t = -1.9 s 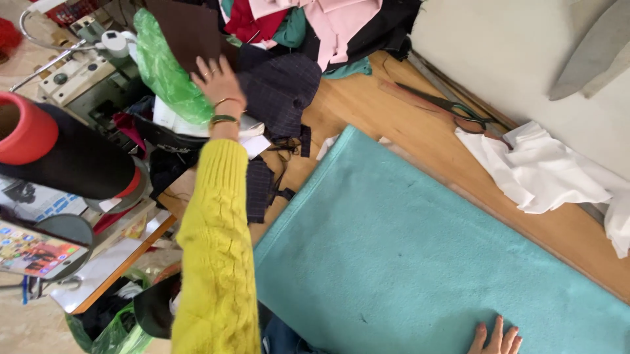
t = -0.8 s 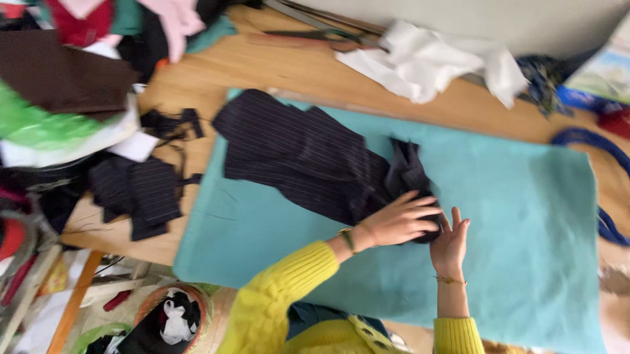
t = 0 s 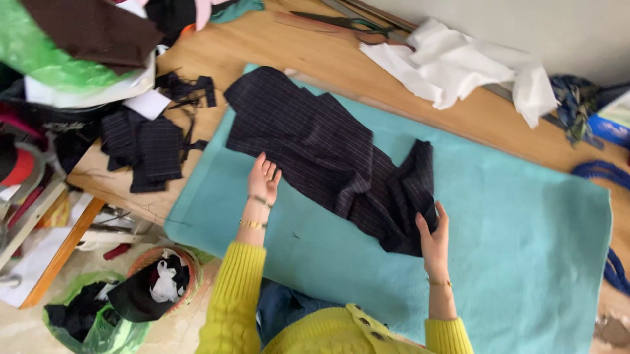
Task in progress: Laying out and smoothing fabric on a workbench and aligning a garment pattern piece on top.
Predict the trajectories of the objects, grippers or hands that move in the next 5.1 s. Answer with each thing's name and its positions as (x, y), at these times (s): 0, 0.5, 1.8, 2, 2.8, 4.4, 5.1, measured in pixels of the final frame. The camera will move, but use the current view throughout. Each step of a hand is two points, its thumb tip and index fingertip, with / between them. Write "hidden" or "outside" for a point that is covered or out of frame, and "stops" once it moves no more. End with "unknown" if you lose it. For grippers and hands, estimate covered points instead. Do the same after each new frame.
dark navy checked fabric piece: (330, 162) (342, 152) (416, 184) (408, 185) (370, 177) (506, 65) (390, 188)
left hand: (262, 155)/(263, 155) (387, 147)/(379, 159) (432, 198)/(418, 166) (433, 196)/(415, 166) (302, 144)/(313, 142) unknown
right hand: (419, 216)/(439, 203) (380, 204)/(405, 177) (442, 165)/(444, 167) (440, 166)/(433, 170) (515, 241)/(514, 239) outside (519, 268)/(528, 248)

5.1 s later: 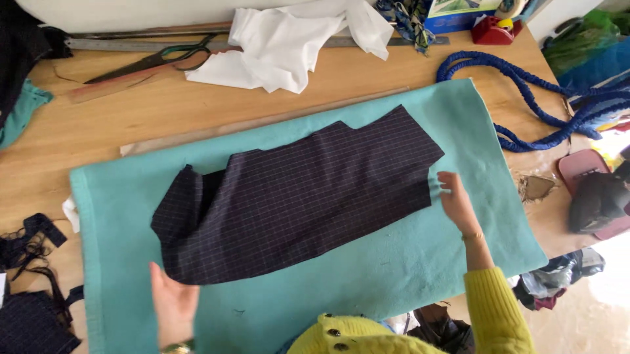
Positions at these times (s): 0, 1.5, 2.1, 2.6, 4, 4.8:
dark navy checked fabric piece: (300, 197) (315, 219) (301, 202) (286, 196) (281, 193) (280, 196)
left hand: (155, 261)/(176, 245) (90, 219)/(97, 219) (147, 188)/(136, 204) (130, 195)/(117, 196) (179, 243)/(176, 253) (180, 244)/(175, 255)
right hand: (441, 194)/(438, 172) (506, 140)/(511, 137) (425, 131)/(433, 133) (419, 125)/(429, 112) (417, 172)/(420, 173) (414, 171)/(411, 160)

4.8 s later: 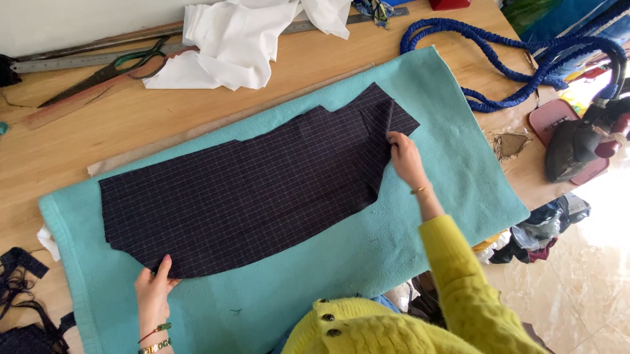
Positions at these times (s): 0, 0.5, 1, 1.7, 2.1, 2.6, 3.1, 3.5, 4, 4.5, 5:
dark navy checked fabric piece: (264, 192) (264, 193) (266, 191) (282, 189) (287, 203) (290, 201) (276, 198) (277, 193) stops
left hand: (168, 257)/(165, 268) (168, 257)/(158, 276) (170, 256)/(162, 275) (169, 258)/(168, 261) (168, 278)/(158, 293) (121, 229)/(116, 235) (126, 192)/(112, 196) (114, 191)/(110, 194) (181, 172)/(168, 164) (187, 171)/(180, 167) (182, 168)/(175, 167)
right hand: (393, 146)/(388, 136) (401, 151)/(410, 176) (386, 172)/(385, 146) (404, 158)/(409, 161) (411, 180)/(414, 179) (405, 142)/(417, 144) (376, 117)/(390, 109) (389, 97)/(396, 93) (330, 135)/(330, 125) (315, 125)/(316, 111) (315, 120)/(320, 118)

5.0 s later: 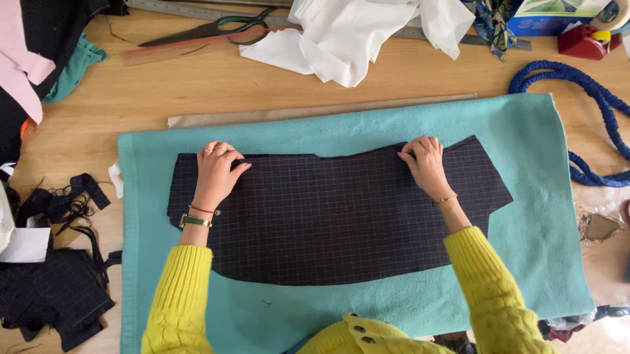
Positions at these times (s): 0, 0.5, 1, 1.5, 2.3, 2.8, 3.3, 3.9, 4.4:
left hand: (248, 166)/(242, 162) (250, 165)/(242, 159) (248, 210)/(241, 200) (186, 183)/(173, 186) (181, 180)/(168, 181) (190, 190)/(173, 191) (310, 244)/(302, 223) (411, 207)/(401, 184) (429, 200)/(419, 173)
right hand: (398, 155)/(404, 154) (397, 154)/(405, 154) (361, 201)/(363, 188) (349, 222)/(347, 205) (332, 224)/(329, 208) (304, 215)/(299, 195) (452, 201)/(460, 183) (476, 170)/(478, 154) (485, 167)/(493, 162)

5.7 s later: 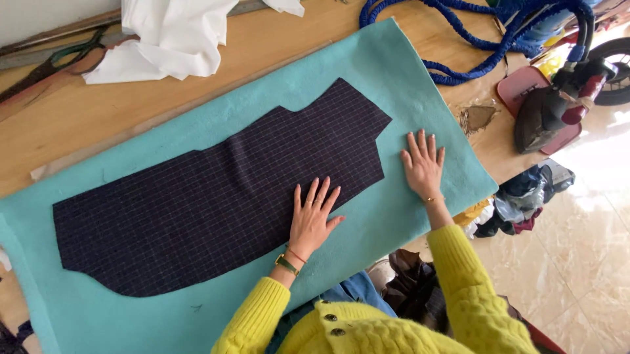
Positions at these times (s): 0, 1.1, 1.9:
dark navy checked fabric piece: (224, 202) (225, 202) (193, 205)
left hand: (344, 216)/(339, 187) (358, 182)/(363, 173) (246, 149)/(235, 141)
right hand: (399, 153)/(404, 132) (445, 173)/(467, 159) (466, 202)/(473, 187)

